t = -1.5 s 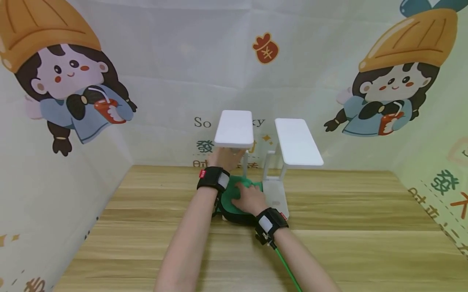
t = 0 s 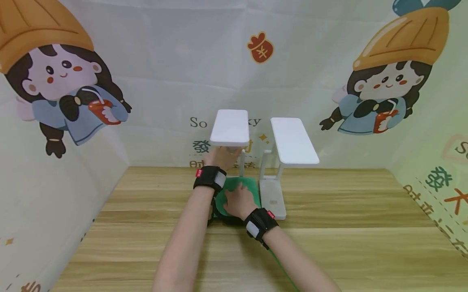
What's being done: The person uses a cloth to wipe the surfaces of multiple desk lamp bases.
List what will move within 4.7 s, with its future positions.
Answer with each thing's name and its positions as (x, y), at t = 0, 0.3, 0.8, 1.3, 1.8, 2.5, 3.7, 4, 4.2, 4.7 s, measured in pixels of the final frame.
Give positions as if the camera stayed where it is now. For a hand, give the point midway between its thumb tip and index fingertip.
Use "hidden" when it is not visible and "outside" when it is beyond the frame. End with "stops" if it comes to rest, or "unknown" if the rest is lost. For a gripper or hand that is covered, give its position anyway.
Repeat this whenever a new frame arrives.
green cloth with black trim: (236, 200) (235, 207) (234, 203) (234, 200) (233, 204) (240, 214) stops
right hand: (222, 194) (216, 200) (214, 194) (214, 193) (215, 195) (221, 206) stops

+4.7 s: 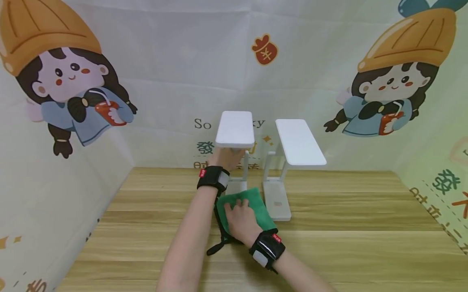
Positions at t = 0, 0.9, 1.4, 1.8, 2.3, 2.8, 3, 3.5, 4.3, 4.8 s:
green cloth with black trim: (244, 214) (240, 205) (242, 205) (243, 208) (244, 210) (244, 211) (244, 203) stops
right hand: (224, 207) (225, 194) (230, 193) (231, 196) (231, 196) (233, 197) (231, 192) (231, 190) (234, 196) (232, 195)

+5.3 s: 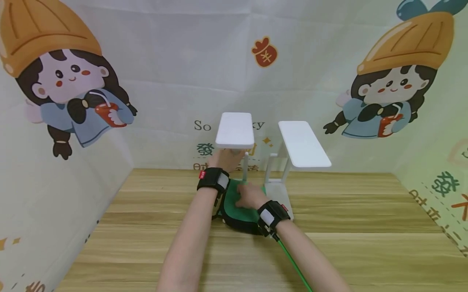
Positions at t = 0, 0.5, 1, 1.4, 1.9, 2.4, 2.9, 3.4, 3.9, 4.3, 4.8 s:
right hand: (233, 198) (232, 199) (227, 199) (225, 196) (226, 198) (225, 196) (227, 198) (228, 198) (219, 198) stops

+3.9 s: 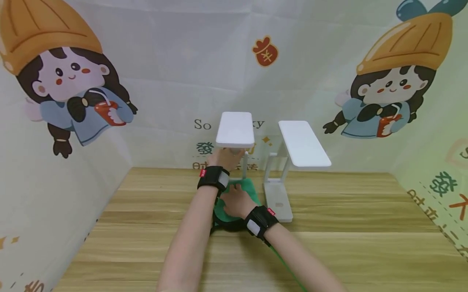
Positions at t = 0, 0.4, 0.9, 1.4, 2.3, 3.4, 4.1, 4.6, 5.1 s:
green cloth with black trim: (236, 204) (239, 209) (238, 209) (237, 203) (236, 210) (243, 214) (239, 212) (245, 212) (245, 208)
right hand: (219, 197) (215, 201) (216, 199) (219, 196) (216, 204) (227, 208) (225, 207) (233, 197) (233, 191)

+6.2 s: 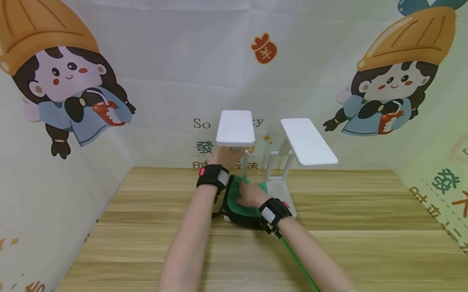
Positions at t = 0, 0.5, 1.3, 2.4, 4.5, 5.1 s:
green cloth with black trim: (245, 202) (245, 201) (245, 211) hidden (248, 216) (243, 214)
right hand: (233, 187) (232, 190) (229, 201) unknown

